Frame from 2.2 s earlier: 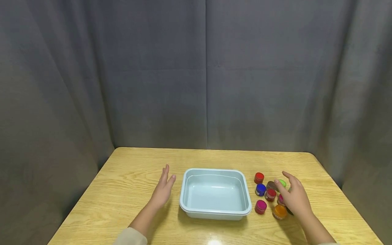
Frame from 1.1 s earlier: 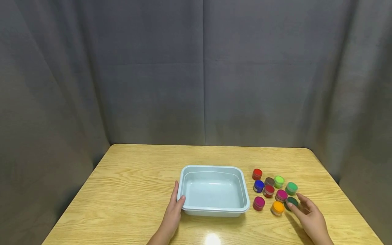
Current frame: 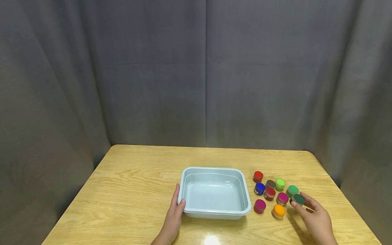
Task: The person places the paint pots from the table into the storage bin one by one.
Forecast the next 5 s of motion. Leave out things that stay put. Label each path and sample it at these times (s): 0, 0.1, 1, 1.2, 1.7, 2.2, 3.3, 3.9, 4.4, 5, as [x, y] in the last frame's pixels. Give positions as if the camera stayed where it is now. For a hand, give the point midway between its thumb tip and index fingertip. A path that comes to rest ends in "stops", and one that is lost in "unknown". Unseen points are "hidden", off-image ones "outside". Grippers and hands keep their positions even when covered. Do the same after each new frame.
dark green paint pot: [298, 201] [297, 197] [252, 177] [241, 176] [223, 176] [210, 177] [195, 188] stops
right hand: [291, 192] [290, 189] [247, 171] [237, 170] [219, 171] [207, 173] [194, 185] [195, 184] [207, 180] [226, 173]

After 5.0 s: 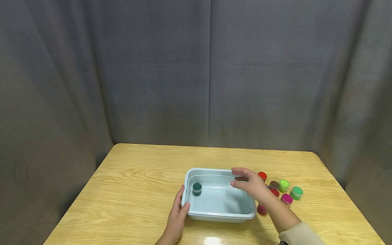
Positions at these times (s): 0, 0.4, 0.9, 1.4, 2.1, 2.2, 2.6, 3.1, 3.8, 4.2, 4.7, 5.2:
orange paint pot: [282, 213] [282, 213] [282, 213] [282, 213] [283, 212] [283, 212] [283, 212] [283, 210] [279, 197] [270, 189] [253, 179] [235, 177]
right hand: [229, 173] [244, 173] [261, 182] [274, 193] [275, 201] [276, 202] [275, 203] [275, 202] [272, 190] [264, 181] [248, 174] [231, 172]

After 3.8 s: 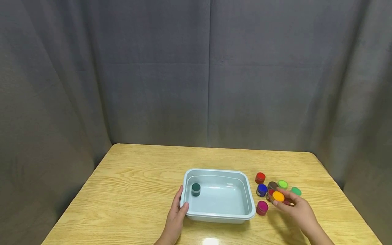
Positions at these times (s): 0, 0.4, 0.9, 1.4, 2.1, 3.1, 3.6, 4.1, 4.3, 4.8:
orange paint pot: [277, 198] [269, 189] [252, 180] [234, 178] [216, 179] [206, 187] stops
right hand: [271, 190] [262, 182] [246, 174] [230, 173] [214, 175] [204, 184] [203, 184] [208, 180] [213, 177] [229, 175]

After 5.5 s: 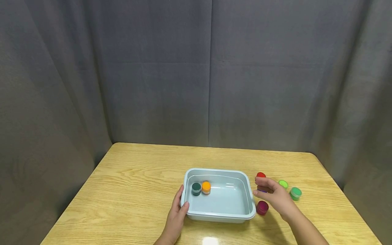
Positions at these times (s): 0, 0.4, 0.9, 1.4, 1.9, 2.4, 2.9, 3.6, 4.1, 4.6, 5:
magenta paint pot: [262, 208] [262, 208] [262, 208] [262, 207] [263, 206] [265, 197] [258, 187] [239, 179] [228, 178] [222, 179] [218, 182]
right hand: [251, 181] [258, 190] [259, 198] [258, 199] [259, 200] [260, 191] [254, 181] [236, 174] [226, 173] [219, 175] [216, 178]

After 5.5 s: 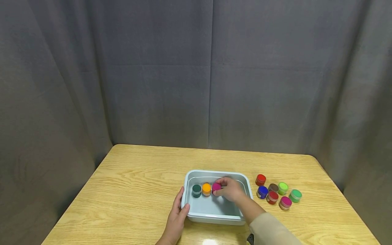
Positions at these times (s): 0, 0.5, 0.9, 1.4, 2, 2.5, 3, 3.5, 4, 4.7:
right hand: [215, 185] [213, 186] [215, 183] [219, 181] [240, 173] [262, 171] [280, 175] [289, 181] [290, 184] [290, 187]

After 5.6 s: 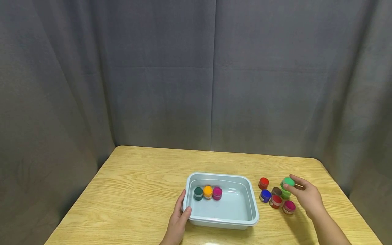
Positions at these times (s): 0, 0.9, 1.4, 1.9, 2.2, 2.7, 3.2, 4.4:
mint green paint pot: [288, 183] [248, 180] [234, 182] [229, 187] [228, 189] [227, 192] stops
right hand: [283, 176] [245, 174] [231, 177] [226, 182] [225, 183] [224, 187] [224, 189] [248, 172]

